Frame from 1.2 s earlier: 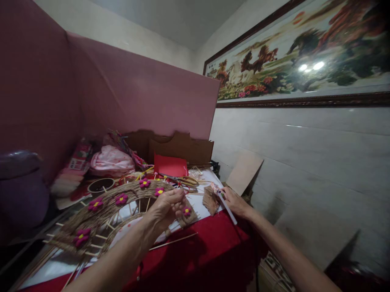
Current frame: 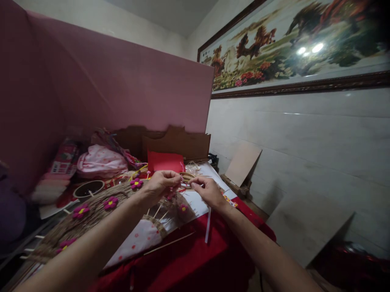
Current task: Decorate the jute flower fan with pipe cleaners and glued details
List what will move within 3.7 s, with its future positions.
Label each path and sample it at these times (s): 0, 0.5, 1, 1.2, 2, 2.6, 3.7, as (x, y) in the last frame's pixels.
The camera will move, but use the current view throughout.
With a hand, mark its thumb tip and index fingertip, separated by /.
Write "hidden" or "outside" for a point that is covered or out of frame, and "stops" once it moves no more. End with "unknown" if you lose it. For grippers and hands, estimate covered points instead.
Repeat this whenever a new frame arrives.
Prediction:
jute fan with pink flowers: (115, 211) (119, 208) (130, 203) stops
left hand: (185, 178)/(179, 183) (191, 178)/(189, 177) (189, 177)/(185, 176) (187, 178)/(183, 177) stops
right hand: (192, 184)/(187, 185) (188, 203)/(186, 205) (185, 191)/(187, 194) (183, 189)/(186, 193) (181, 188)/(185, 192) stops

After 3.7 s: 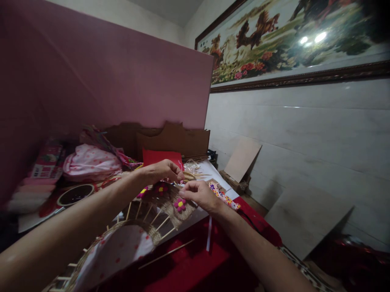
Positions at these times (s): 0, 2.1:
jute fan with pink flowers: (122, 208) (105, 217)

